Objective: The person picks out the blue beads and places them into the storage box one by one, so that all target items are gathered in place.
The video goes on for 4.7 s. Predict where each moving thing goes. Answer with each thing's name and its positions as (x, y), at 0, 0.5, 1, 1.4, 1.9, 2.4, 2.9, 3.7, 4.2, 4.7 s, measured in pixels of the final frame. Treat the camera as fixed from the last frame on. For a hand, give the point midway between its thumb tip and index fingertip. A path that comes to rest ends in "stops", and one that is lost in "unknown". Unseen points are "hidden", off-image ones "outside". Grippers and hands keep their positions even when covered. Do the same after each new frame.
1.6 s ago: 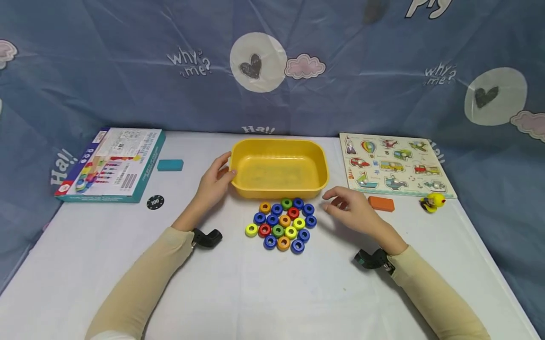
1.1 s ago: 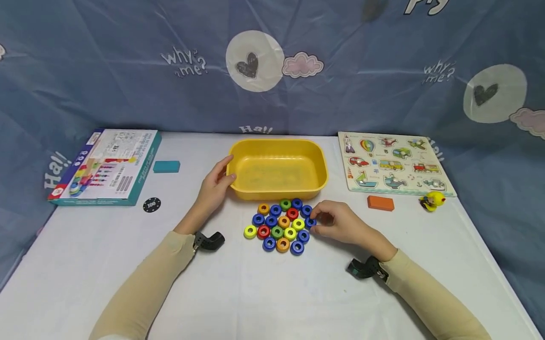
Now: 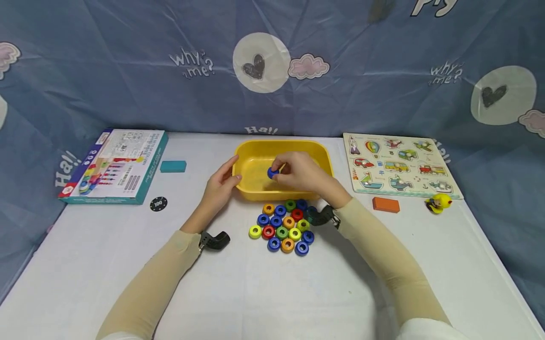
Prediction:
blue ring bead: (272, 173) (248, 182) stops
blue ring bead: (312, 212) (312, 212) (312, 212) (312, 212) (311, 212) (311, 213) (311, 203) (256, 167) (254, 172) (253, 174)
right hand: (268, 177) (244, 182) (256, 175) (311, 196) (306, 218) (305, 219) (304, 207) (250, 170) (249, 174) (248, 170)

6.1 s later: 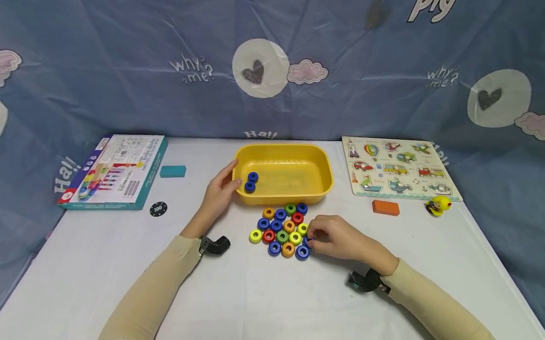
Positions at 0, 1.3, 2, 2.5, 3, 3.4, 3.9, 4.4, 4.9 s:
blue ring bead: (307, 242) (302, 194) (261, 179) (260, 188) stops
right hand: (303, 243) (298, 200) (256, 182) (257, 186) (256, 180) (256, 218) (258, 224) (258, 230) (257, 221)

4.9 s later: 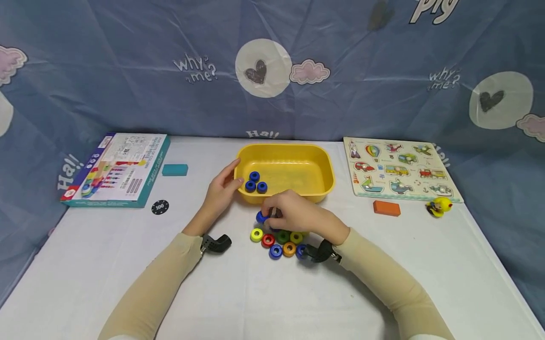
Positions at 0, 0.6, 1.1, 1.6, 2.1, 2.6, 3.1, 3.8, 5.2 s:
blue ring bead: (261, 217) (265, 172) (266, 179) stops
blue ring bead: (281, 214) (281, 214) (281, 214) (281, 214) (281, 214) (281, 216) (279, 215) (273, 214) (273, 181)
right hand: (259, 220) (262, 176) (262, 179) (260, 175) (275, 194) (271, 216) (273, 219) (266, 218) (267, 182)

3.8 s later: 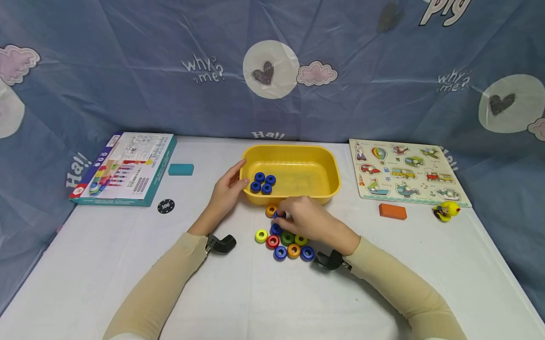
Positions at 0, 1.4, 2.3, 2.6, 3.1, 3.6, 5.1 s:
blue ring bead: (278, 215) (278, 182) stops
blue ring bead: (277, 230) (277, 230) (277, 230) (277, 230) (276, 230) (273, 229) (285, 187)
right hand: (271, 219) (273, 183) (271, 188) (270, 224) (270, 233) (268, 231) (281, 188)

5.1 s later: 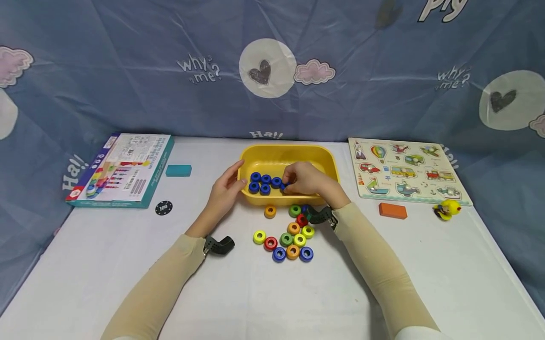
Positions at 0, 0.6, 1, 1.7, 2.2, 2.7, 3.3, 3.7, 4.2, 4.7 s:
blue ring bead: (307, 210) (307, 210) (307, 210) (307, 210) (307, 211) (309, 214) (306, 192) (290, 166) (287, 178) (285, 180)
right hand: (279, 189) (276, 186) (281, 180) (310, 208) (303, 219) (306, 222) (298, 198) (284, 170) (282, 179) (280, 180)

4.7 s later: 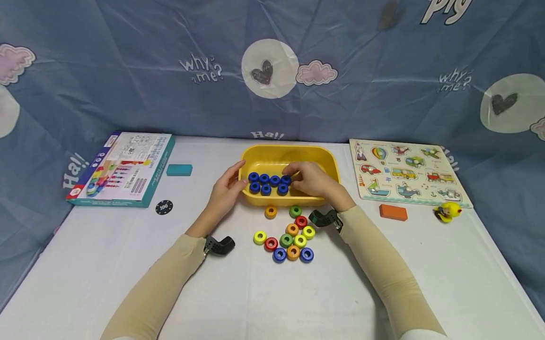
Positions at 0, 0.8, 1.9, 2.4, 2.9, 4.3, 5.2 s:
blue ring bead: (307, 255) (307, 255) (306, 254) (310, 249) (304, 173) (294, 184) (293, 187)
right hand: (281, 180) (272, 215) (301, 260) (305, 253) (299, 178) (287, 186) (276, 222)

